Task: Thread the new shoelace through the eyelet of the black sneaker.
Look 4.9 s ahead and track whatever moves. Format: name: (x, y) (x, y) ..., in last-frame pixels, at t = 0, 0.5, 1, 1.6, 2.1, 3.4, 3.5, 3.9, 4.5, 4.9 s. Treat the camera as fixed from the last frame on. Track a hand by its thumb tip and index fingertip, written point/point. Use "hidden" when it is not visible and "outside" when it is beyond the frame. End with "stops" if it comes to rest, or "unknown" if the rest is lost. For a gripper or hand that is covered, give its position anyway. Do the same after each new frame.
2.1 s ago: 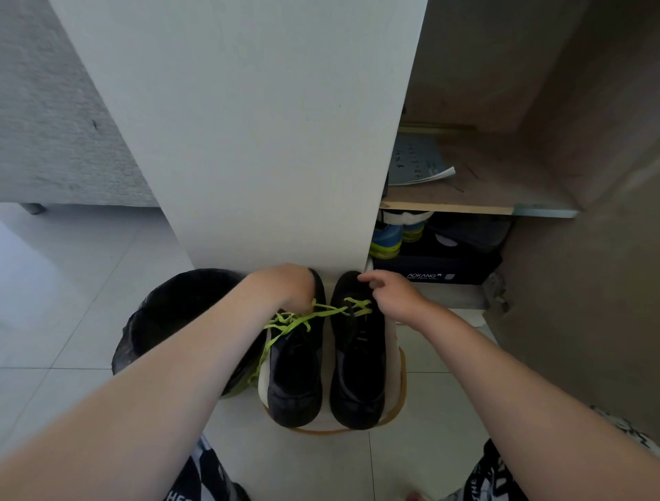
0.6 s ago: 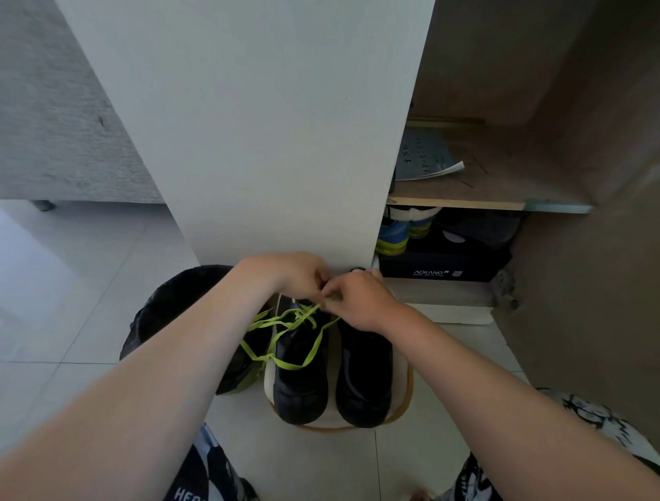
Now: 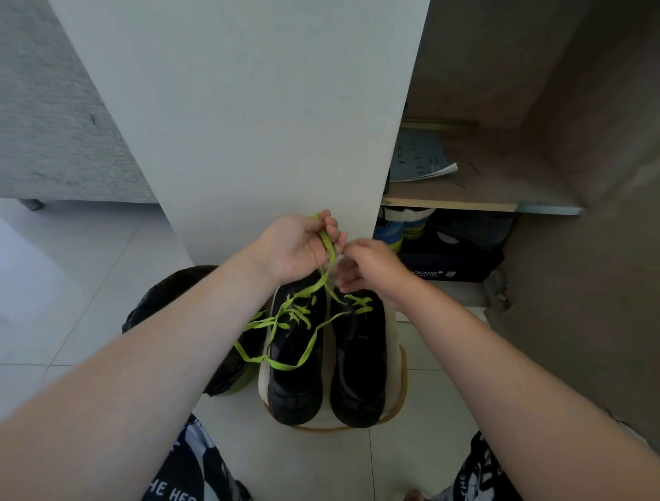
neon green shoelace: (328, 283) (333, 290) (325, 289) (337, 305) (343, 311) (368, 307) (367, 306) (368, 306) (382, 309) (375, 312)
left hand: (329, 227)/(331, 215) (331, 224)/(334, 211) (280, 257)/(283, 264) (362, 260)/(355, 275) (358, 290)/(361, 295) (364, 312)/(364, 316) (364, 314)/(363, 315) (362, 311)/(361, 318) (385, 328)/(380, 304) (375, 330)/(374, 303)
right hand: (338, 244)/(336, 256) (333, 261)/(329, 253) (381, 269)/(366, 276) (372, 265)/(362, 262) (370, 325)/(379, 331) (383, 321)/(378, 323) (381, 316)/(377, 323) (380, 315)/(373, 318) (428, 289)/(417, 285) (401, 297)/(418, 314)

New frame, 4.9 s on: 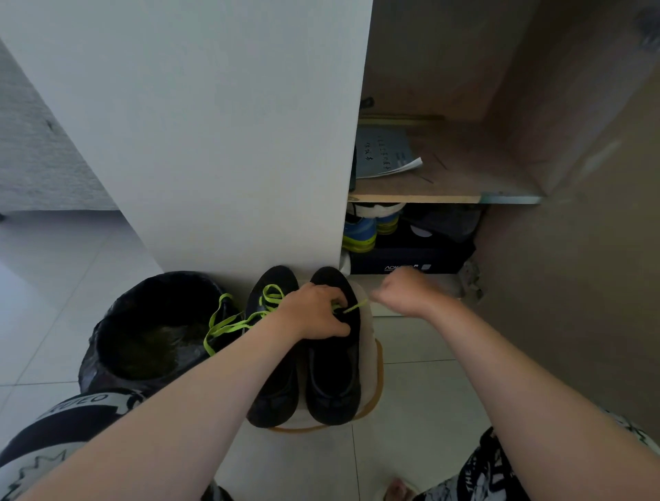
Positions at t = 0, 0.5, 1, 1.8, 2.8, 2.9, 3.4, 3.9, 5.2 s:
neon green shoelace: (349, 308) (356, 313) (361, 297) (341, 300) (341, 305) (343, 306) (326, 303) (325, 305) (312, 310)
left hand: (348, 326)/(348, 299) (354, 328)/(346, 303) (354, 329)/(346, 305) (337, 266)/(349, 242) (336, 266)/(327, 296) (333, 298)/(324, 318) (316, 325)/(317, 323) (311, 325)/(314, 318) (296, 298)/(300, 303)
right hand: (373, 292)/(390, 307) (361, 261)/(370, 272) (416, 259)/(415, 267) (358, 257)/(347, 238) (341, 268)/(355, 289) (350, 268)/(355, 294) (330, 306)/(328, 308) (327, 312)/(328, 318) (311, 326)/(319, 308)

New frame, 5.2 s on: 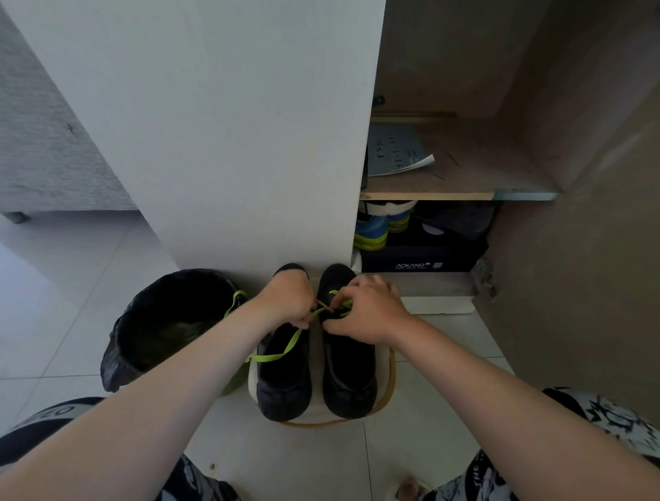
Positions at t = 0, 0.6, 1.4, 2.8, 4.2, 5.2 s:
neon green shoelace: (323, 308) (319, 310) (313, 314) (327, 317) (330, 297) (339, 313)
left hand: (307, 296)/(312, 301) (281, 255)/(284, 266) (297, 296)/(281, 304) (313, 323)/(306, 327) (318, 236)/(327, 233) (346, 287)/(352, 299)
right hand: (323, 323)/(330, 306) (333, 325)/(334, 312) (333, 328)/(334, 312) (332, 328)/(333, 312) (362, 247)/(370, 262) (359, 327)/(361, 324)

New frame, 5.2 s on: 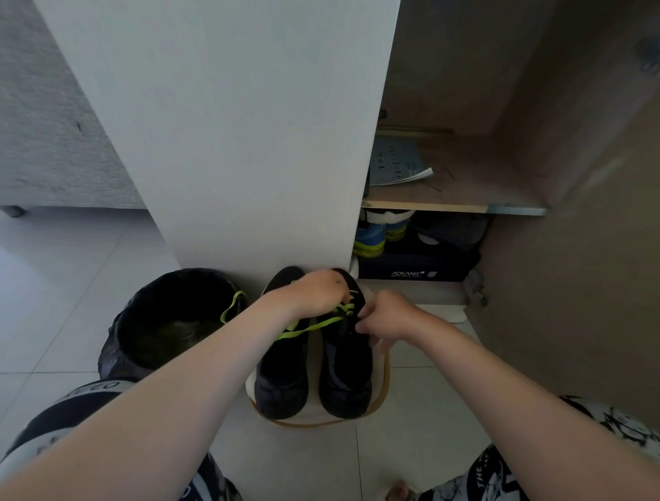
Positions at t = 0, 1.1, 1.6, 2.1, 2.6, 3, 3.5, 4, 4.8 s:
neon green shoelace: (338, 314) (353, 314) (352, 311) (335, 297) (334, 298) (350, 306) (352, 308) (347, 307) (362, 317)
left hand: (346, 289)/(351, 302) (347, 311)/(345, 317) (344, 314)/(344, 321) (347, 313)/(347, 315) (348, 312)/(346, 322) (350, 308)/(353, 312) (350, 316)/(347, 319) (348, 320)/(346, 326) (372, 344)/(362, 309)
right hand: (356, 329)/(359, 326) (375, 325)/(361, 319) (373, 327)/(361, 319) (371, 325)/(358, 320) (366, 325)/(357, 322) (367, 320)/(363, 322) (365, 319)/(361, 320) (361, 319)/(357, 322) (378, 280)/(375, 289)

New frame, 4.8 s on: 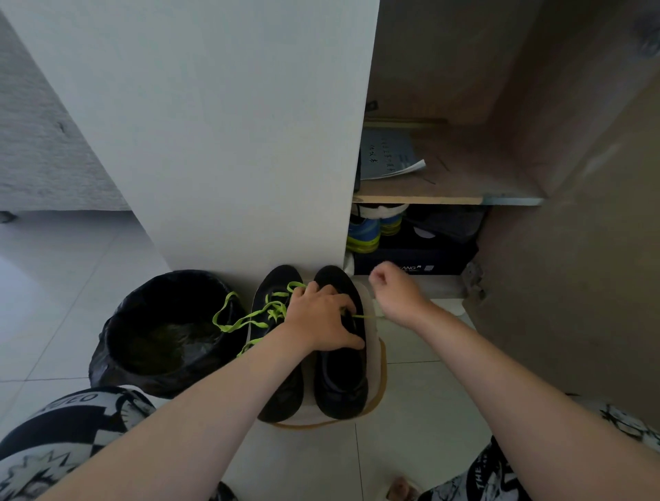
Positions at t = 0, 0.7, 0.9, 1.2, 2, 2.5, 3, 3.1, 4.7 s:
neon green shoelace: (356, 315) (356, 315) (358, 311) (349, 314) (330, 300) (329, 302) stops
left hand: (366, 343)/(356, 307) (362, 346)/(354, 312) (359, 345)/(353, 311) (346, 342)/(348, 301) (321, 331)/(320, 340) (323, 328)/(323, 323) (324, 326)/(326, 335) (319, 327)/(321, 328) (324, 319)/(327, 324)
right hand: (372, 277)/(369, 286) (372, 296)/(386, 307) (409, 282)/(416, 287) (389, 274)/(396, 288) (342, 294)/(322, 284) (335, 313)/(332, 314) (333, 314)/(335, 314) (330, 313)/(332, 313) (328, 324)/(328, 325)

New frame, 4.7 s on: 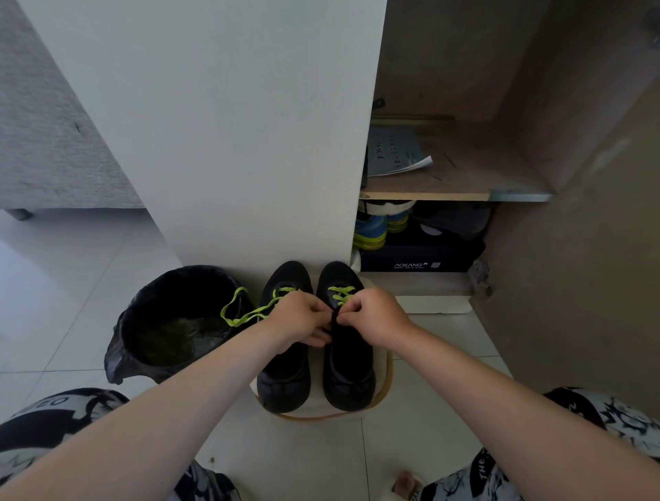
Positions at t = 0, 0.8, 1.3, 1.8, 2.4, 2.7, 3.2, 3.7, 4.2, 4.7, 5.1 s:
neon green shoelace: (340, 300) (325, 312) (323, 302) (316, 316) (320, 315) (315, 318) (331, 308) (308, 300) (323, 297) (332, 308) (342, 312)
left hand: (332, 314)/(334, 318) (278, 248)/(286, 251) (260, 219)/(260, 225) (284, 299)/(258, 310) (306, 303)/(273, 316) (278, 328)/(268, 325) (336, 306)/(313, 317) (329, 237)/(339, 239) (266, 252)/(271, 251) (357, 273)/(343, 292) (343, 301)/(351, 306)
right hand: (335, 318)/(335, 319) (339, 330)/(341, 312) (334, 329)/(339, 312) (331, 330)/(338, 311) (352, 328)/(352, 303) (353, 328)/(356, 309) (352, 318)/(356, 312) (327, 268)/(316, 280) (363, 269)/(346, 276) (347, 292)/(350, 286) (356, 327)/(360, 318)

